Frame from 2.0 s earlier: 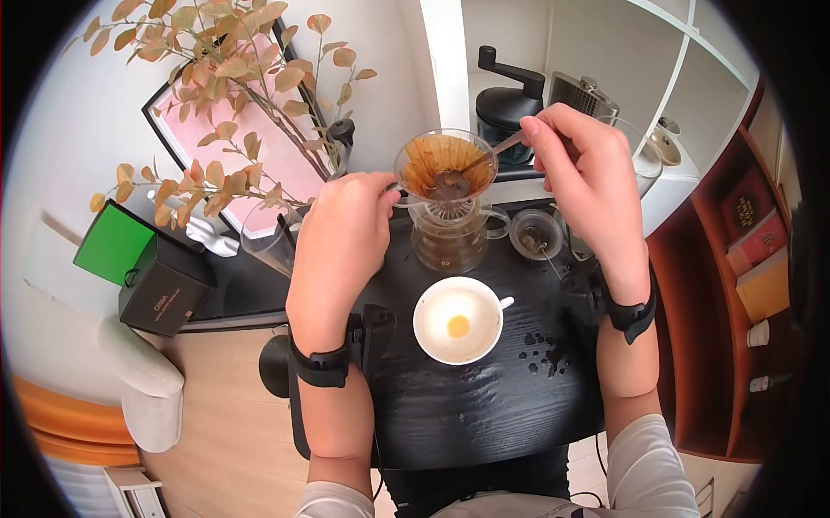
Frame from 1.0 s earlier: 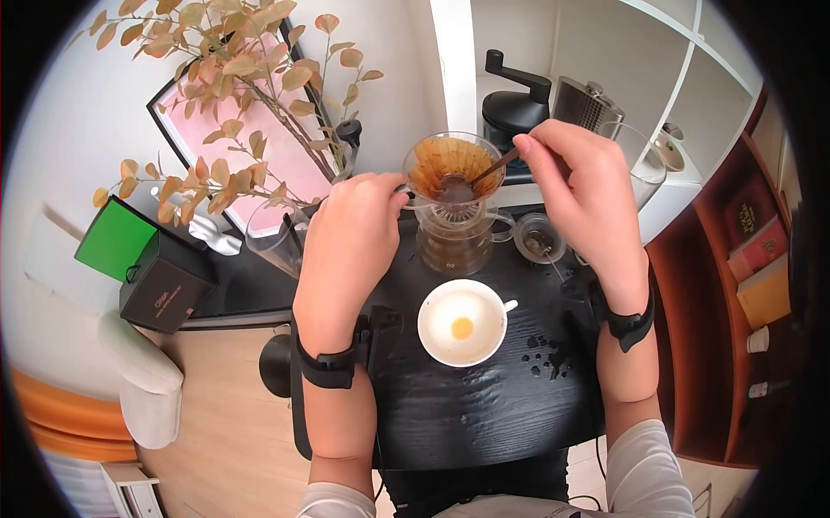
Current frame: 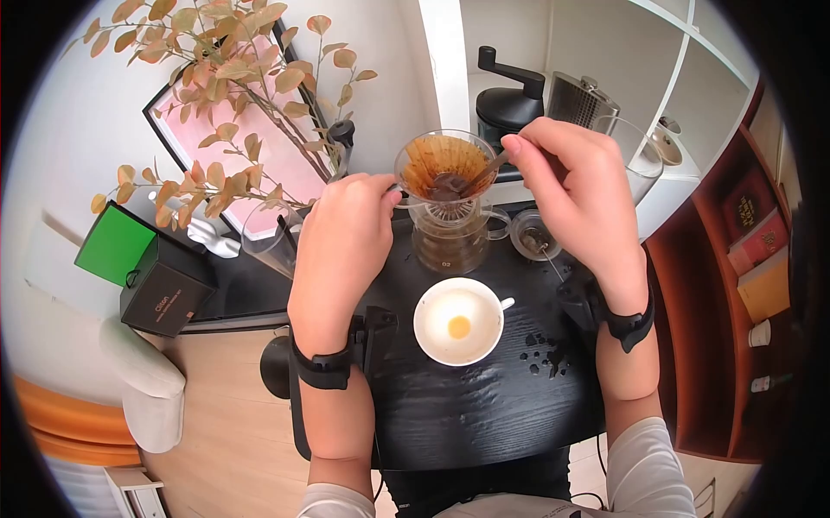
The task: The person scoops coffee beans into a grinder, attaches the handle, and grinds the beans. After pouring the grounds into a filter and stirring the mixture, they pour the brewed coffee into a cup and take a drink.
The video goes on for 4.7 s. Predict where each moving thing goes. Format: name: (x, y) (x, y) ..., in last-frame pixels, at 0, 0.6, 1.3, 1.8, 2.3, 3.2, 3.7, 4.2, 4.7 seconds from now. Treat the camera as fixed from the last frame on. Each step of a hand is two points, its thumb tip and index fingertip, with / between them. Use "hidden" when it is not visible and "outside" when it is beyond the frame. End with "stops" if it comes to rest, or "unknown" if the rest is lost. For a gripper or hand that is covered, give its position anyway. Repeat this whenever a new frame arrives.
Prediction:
long metal stirring spoon: (486, 170) (486, 170) (492, 165) (490, 168) (491, 166) (488, 151) (493, 144) (494, 153) (488, 145)
right hand: (511, 141)/(528, 158) (509, 142)/(525, 157) (513, 136)/(529, 152) (513, 138)/(531, 154) (513, 135)/(531, 151) (518, 129)/(528, 142) (530, 122)/(537, 133) (530, 128)/(539, 136) (523, 126)/(530, 132)

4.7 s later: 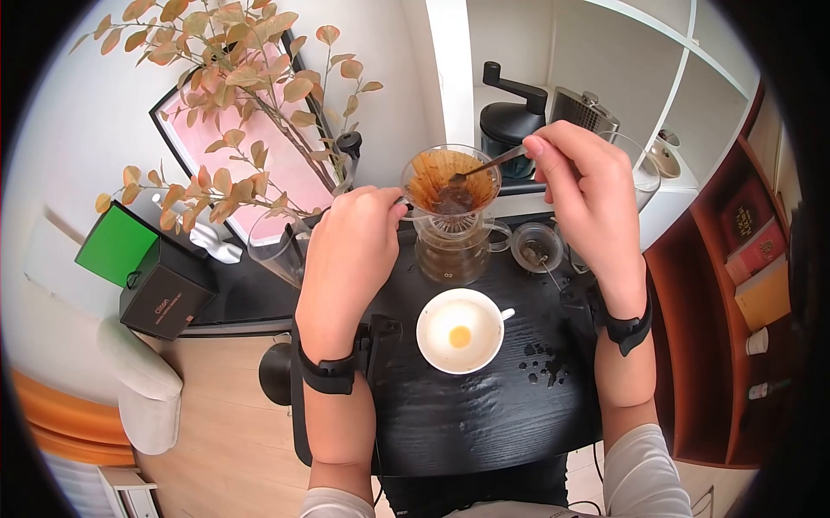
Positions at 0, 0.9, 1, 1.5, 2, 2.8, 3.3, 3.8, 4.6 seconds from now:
long metal stirring spoon: (493, 162) (481, 164) (482, 166) (477, 174) (487, 176) (495, 175) (495, 185) (493, 170) (490, 186)
right hand: (526, 144)/(533, 150) (513, 148)/(523, 152) (513, 151)/(523, 156) (505, 157)/(519, 164) (514, 153)/(530, 163) (521, 151)/(532, 161) (525, 162)/(539, 166) (523, 155)/(535, 160) (517, 162)/(531, 173)

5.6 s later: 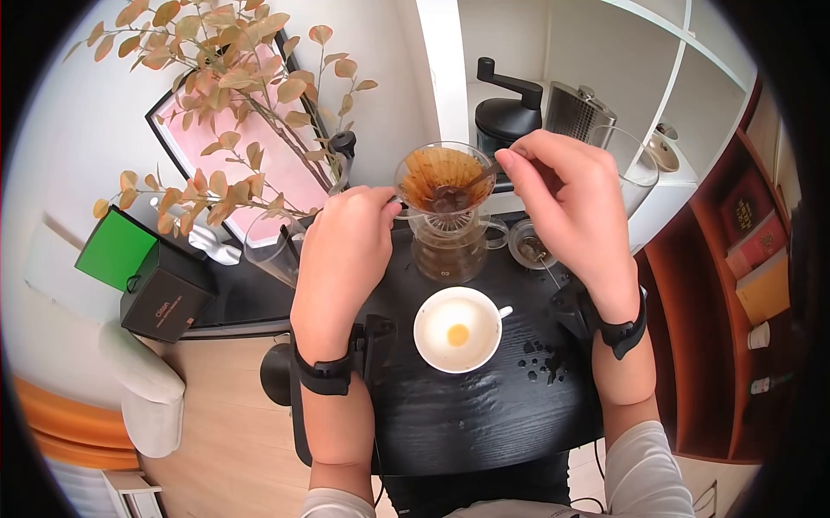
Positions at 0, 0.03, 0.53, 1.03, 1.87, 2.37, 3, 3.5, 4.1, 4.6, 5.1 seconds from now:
long metal stirring spoon: (481, 177) (481, 174) (479, 165) (486, 158) (485, 158) (482, 160) (481, 168) (486, 168) (487, 175) (482, 183) (483, 182)
right hand: (505, 158)/(516, 168) (505, 156)/(516, 166) (511, 149)/(518, 153) (519, 141)/(527, 148) (516, 141)/(526, 149) (512, 141)/(524, 149) (508, 147)/(522, 154) (513, 145)/(529, 154) (515, 151)/(528, 158) (506, 156)/(523, 170) (507, 152)/(523, 167)

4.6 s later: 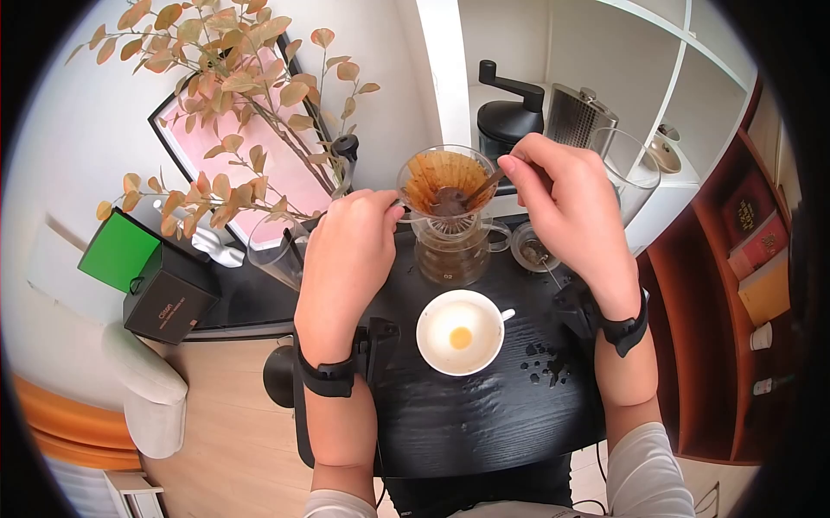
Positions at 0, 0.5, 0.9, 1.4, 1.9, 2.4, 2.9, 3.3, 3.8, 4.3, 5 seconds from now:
long metal stirring spoon: (484, 186) (485, 186) (490, 170) (488, 176) (489, 175) (490, 176) (489, 171) (490, 166) (485, 182) (487, 175) (488, 176)
right hand: (507, 160)/(524, 173) (509, 156)/(525, 171) (516, 146)/(529, 162) (510, 152)/(524, 167) (518, 149)/(535, 162) (518, 148)/(534, 162) (518, 145)/(535, 160) (519, 145)/(536, 159) (511, 155)/(530, 170) (515, 148)/(533, 166) (514, 149)/(537, 169)

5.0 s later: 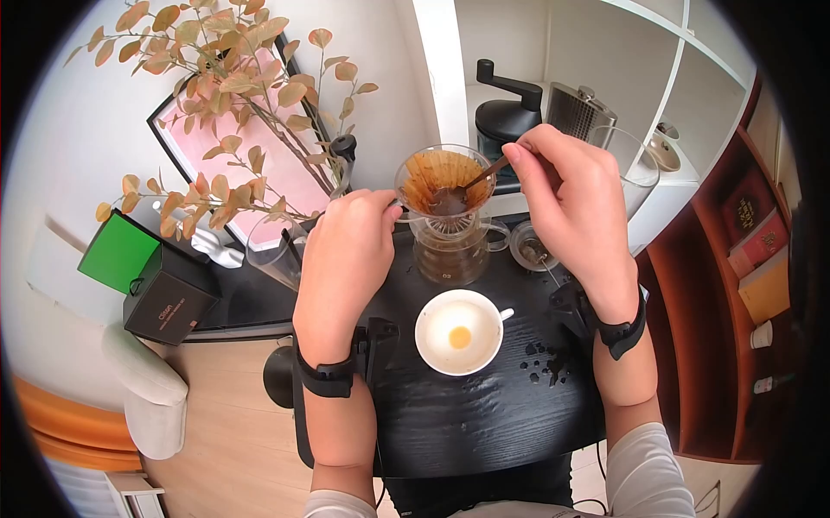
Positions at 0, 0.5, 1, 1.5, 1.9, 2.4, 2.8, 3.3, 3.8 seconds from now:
right hand: (512, 148)/(535, 168) (505, 155)/(520, 166) (506, 157)/(523, 171) (508, 154)/(522, 168) (517, 148)/(530, 156) (514, 149)/(526, 156) (517, 146)/(526, 151) (509, 150)/(517, 155) (517, 149)/(529, 158)

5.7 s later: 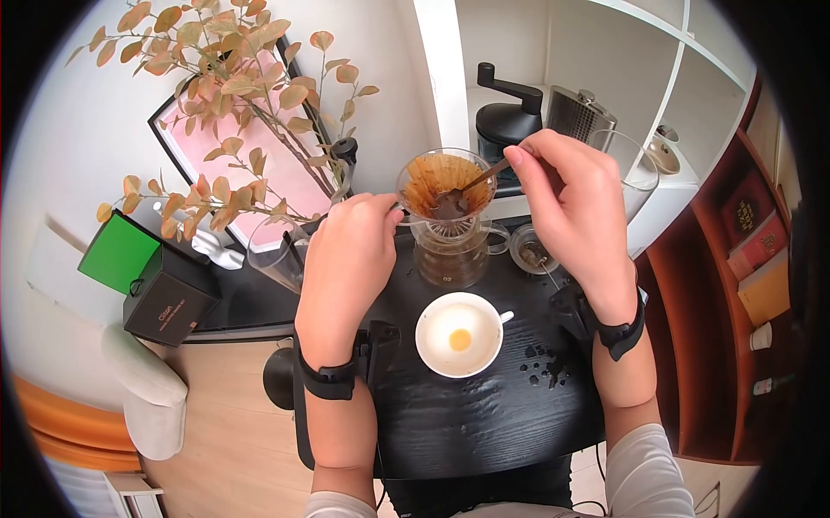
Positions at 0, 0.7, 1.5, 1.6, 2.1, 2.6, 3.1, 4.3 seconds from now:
long metal stirring spoon: (485, 175) (484, 176) (483, 184) (481, 192) (490, 166) (487, 167) (491, 165) (476, 185)

